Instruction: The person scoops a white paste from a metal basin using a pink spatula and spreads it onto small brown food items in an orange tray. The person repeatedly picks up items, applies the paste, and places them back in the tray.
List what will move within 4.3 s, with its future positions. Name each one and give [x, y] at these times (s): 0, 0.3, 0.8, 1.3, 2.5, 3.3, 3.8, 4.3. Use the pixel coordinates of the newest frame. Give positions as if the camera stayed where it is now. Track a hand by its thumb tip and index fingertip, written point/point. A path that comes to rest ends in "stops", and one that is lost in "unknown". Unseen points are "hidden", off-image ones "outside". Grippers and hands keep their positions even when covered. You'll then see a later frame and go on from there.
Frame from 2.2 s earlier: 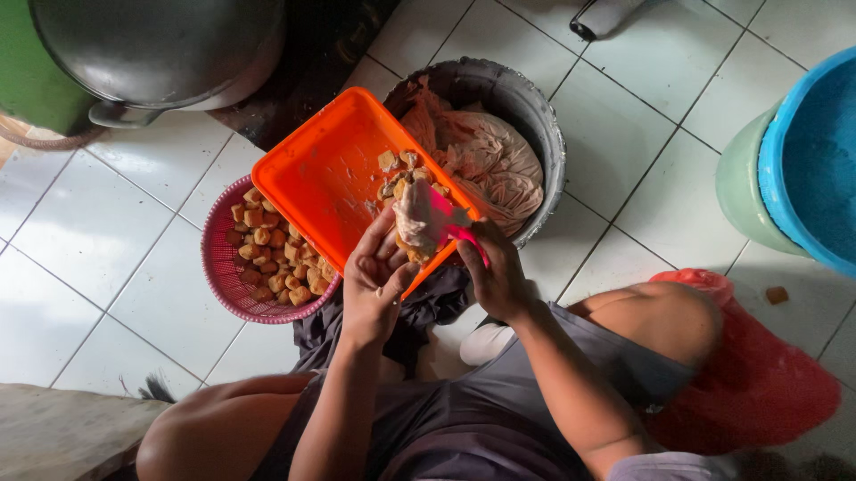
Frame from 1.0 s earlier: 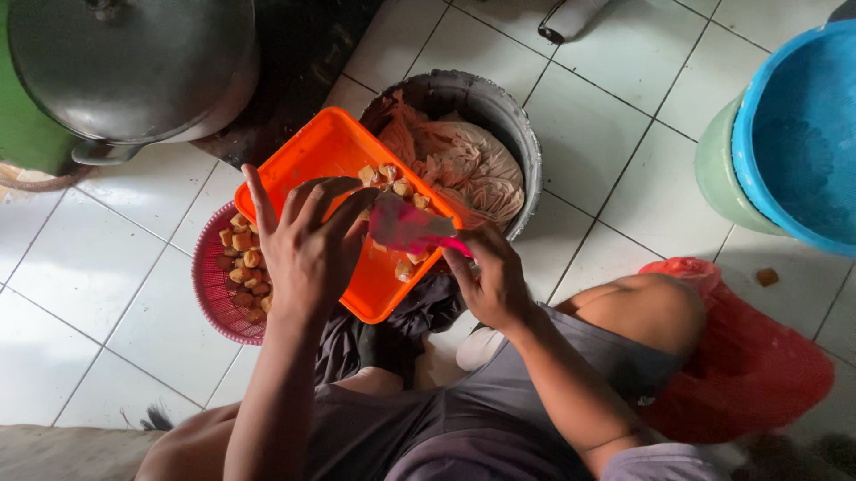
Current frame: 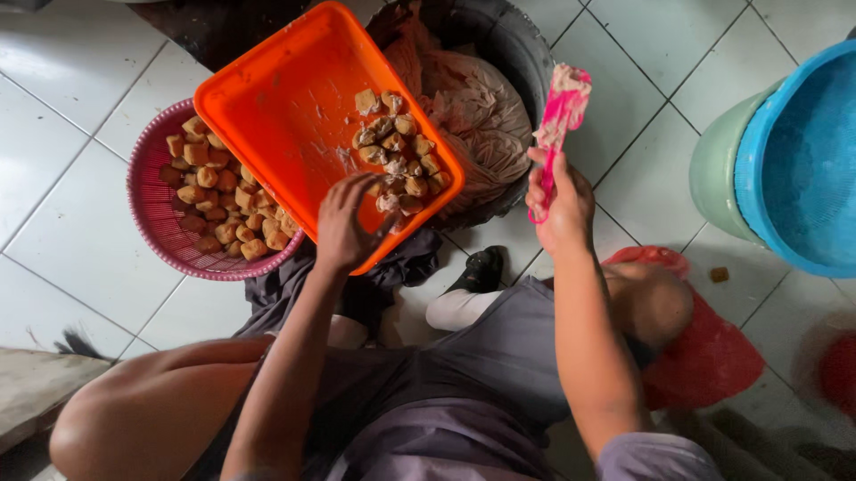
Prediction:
pink spatula: [556, 131] [501, 95] [473, 85] [447, 69] [510, 135] [490, 156] [450, 177] [477, 169]
fried tofu cube: hidden hidden hidden hidden [470, 189] [439, 210] [407, 180] [411, 177]
left hand: [391, 216]/[375, 180] [224, 195]/[212, 190] [278, 232]/[260, 221] [283, 239]/[254, 220] [473, 217]/[457, 183] [452, 202]/[443, 200] [414, 191]/[391, 148] [419, 210]/[385, 134]
right hand: [560, 156]/[536, 155] [520, 119]/[515, 114] [483, 93]/[489, 88] [464, 78]/[456, 91] [474, 200]/[475, 190] [473, 206]/[471, 201] [491, 204]/[477, 206] [509, 196]/[519, 186]

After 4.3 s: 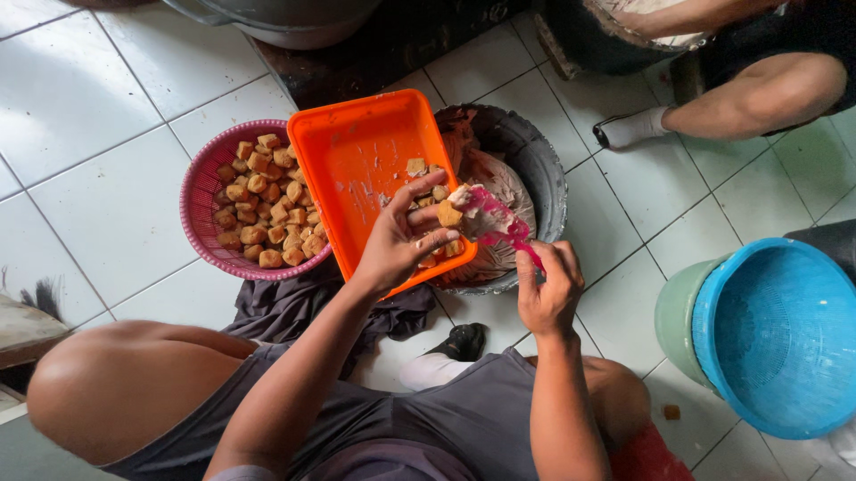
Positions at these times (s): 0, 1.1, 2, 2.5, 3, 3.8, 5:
pink spatula: [500, 223] [530, 244] [512, 245] [494, 196] [503, 206] [479, 221] [483, 232]
fried tofu cube: [451, 212] [402, 141] stops
fried tofu cube: hidden hidden hidden [416, 203] [451, 237] [455, 239] [442, 205]
left hand: [453, 236]/[443, 176] [324, 182]/[303, 158] [258, 204]/[237, 195] [408, 214]/[413, 195] [455, 237]/[464, 216] [458, 227]/[466, 220] [439, 208]/[454, 179]
right hand: [520, 250]/[529, 244] [520, 272]/[509, 271] [497, 273]/[492, 274] [453, 238]/[457, 220] [466, 248]/[466, 239] [491, 258]/[473, 248] [511, 268]/[519, 255]

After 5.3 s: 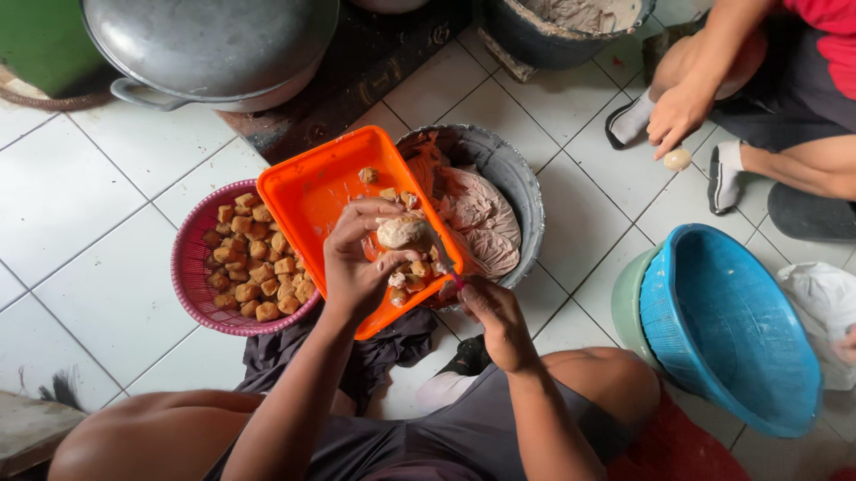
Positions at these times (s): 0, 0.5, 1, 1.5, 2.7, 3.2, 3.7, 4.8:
pink spatula: [443, 257] [425, 252] [512, 233] [472, 203] [445, 215] [439, 234] [440, 246] [440, 266]
fried tofu cube: [401, 232] [376, 215] [383, 202] stops
fried tofu cube: hidden hidden hidden hidden [298, 240] [403, 264] [422, 282] [396, 248]
left hand: [414, 257]/[392, 223] [389, 236]/[373, 208] [368, 226]/[346, 192] [234, 284]/[207, 277] [306, 245]/[297, 223] [392, 268]/[409, 252] [423, 290]/[412, 271] [382, 251]/[391, 249]
right hand: [468, 288]/[449, 299] [457, 290]/[441, 294] [516, 261]/[493, 263] [490, 213]/[488, 212] [438, 256]/[437, 260] [426, 280]/[423, 272] [421, 288]/[422, 284] [455, 296]/[429, 292]

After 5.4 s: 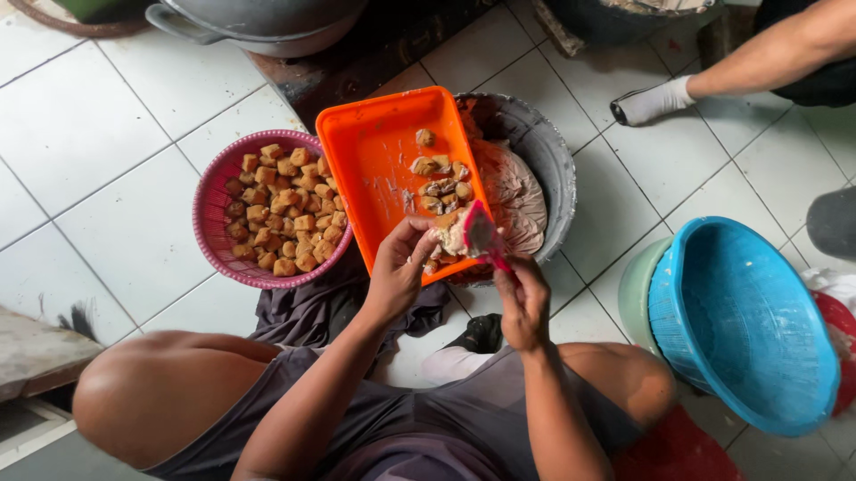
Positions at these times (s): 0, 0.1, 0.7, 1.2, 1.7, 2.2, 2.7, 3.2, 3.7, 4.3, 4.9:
pink spatula: [483, 238] [480, 237] [485, 219] [452, 191] [434, 198] [479, 189] [494, 202] [506, 199] [523, 195] [477, 201] [478, 194]
fried tofu cube: [449, 232] [444, 239] [418, 208] [395, 181] [402, 164] [383, 177] [422, 151] stops
fried tofu cube: hidden hidden hidden hidden hidden hidden hidden hidden [266, 214] [454, 232] [442, 228]
left hand: [433, 236]/[439, 234] [428, 236]/[440, 237] [430, 220]/[423, 196] [406, 192]/[392, 170] [414, 175]/[393, 152] [391, 188]/[374, 164] [387, 170]/[361, 142] [310, 248]/[296, 230] [285, 221]/[275, 215] [452, 235]/[453, 227] [432, 222]/[437, 228]
right hand: [499, 272]/[494, 261] [492, 271]/[485, 259] [534, 235]/[536, 223] [498, 219]/[503, 201] [461, 225]/[444, 223] [490, 214]/[470, 222] [506, 226]/[483, 232] [510, 227]/[495, 225] [520, 224]/[506, 226] [460, 244]/[460, 234] [472, 230]/[464, 241]

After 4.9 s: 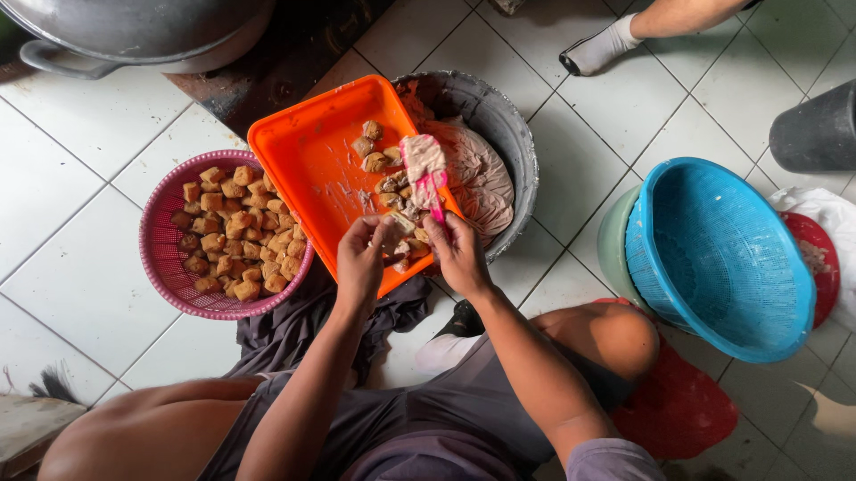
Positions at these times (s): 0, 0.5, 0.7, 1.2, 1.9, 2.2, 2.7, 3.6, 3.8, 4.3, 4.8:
pink spatula: [428, 182] [412, 198] [417, 206] [474, 176] [442, 171] [423, 172] [460, 135] [398, 195] [468, 161] [512, 158] [465, 143]
fried tofu cube: [399, 224] [409, 216] [401, 221] [399, 186] [392, 192] [387, 199] [355, 159] [377, 116] [357, 145] [344, 201] [344, 201]
left hand: [386, 220]/[393, 225] [405, 227]/[401, 202] [391, 222]/[397, 194] [383, 201]/[388, 173] [374, 208]/[380, 175] [392, 225]/[376, 176] [359, 173]/[351, 137] [391, 131]/[346, 79] [373, 168]/[339, 133] [356, 193]/[325, 159] [288, 215]/[278, 205]
right hand: [429, 221]/[424, 233] [431, 234]/[419, 239] [443, 237]/[432, 241] [482, 202]/[479, 199] [467, 176]/[465, 144] [451, 177]/[441, 145] [482, 156]/[480, 121] [397, 212]/[387, 190] [453, 191]/[450, 184] [510, 175]/[490, 168] [477, 154]/[479, 154]

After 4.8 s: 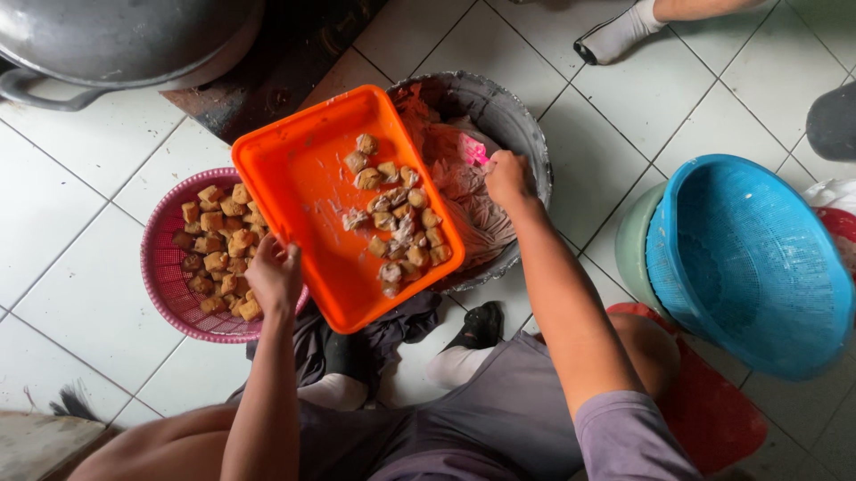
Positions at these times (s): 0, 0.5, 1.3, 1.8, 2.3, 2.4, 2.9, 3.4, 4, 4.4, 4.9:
pink spatula: [475, 151] [445, 153] [461, 137] [495, 172] [500, 209] [501, 208] [496, 212] [506, 220] [514, 219] [519, 221] [517, 213]
fried tofu cube: hidden hidden hidden hidden [456, 245] [452, 248] [453, 260] [338, 242] hidden hidden hidden
fried tofu cube: hidden hidden hidden hidden hidden hidden hidden hidden hidden [232, 215] [484, 254]
left hand: [291, 243]/[281, 232] [290, 249]/[272, 244] [277, 301]/[254, 293] [232, 259]/[218, 256] [442, 250]/[453, 240] [442, 251]/[455, 242] [447, 251]/[449, 246] [321, 244]/[324, 244] [261, 264]/[239, 239] [235, 220]/[228, 208] [467, 264]/[456, 262]
right hand: [488, 162]/[491, 162] [452, 158]/[460, 156] [473, 172]/[464, 169] [484, 206]/[495, 216] [461, 264]/[470, 247] [456, 268]/[466, 250] [458, 271]/[468, 255] [474, 261]/[485, 255] [492, 255]/[493, 254] [497, 256]/[497, 251] [485, 263]/[488, 254]

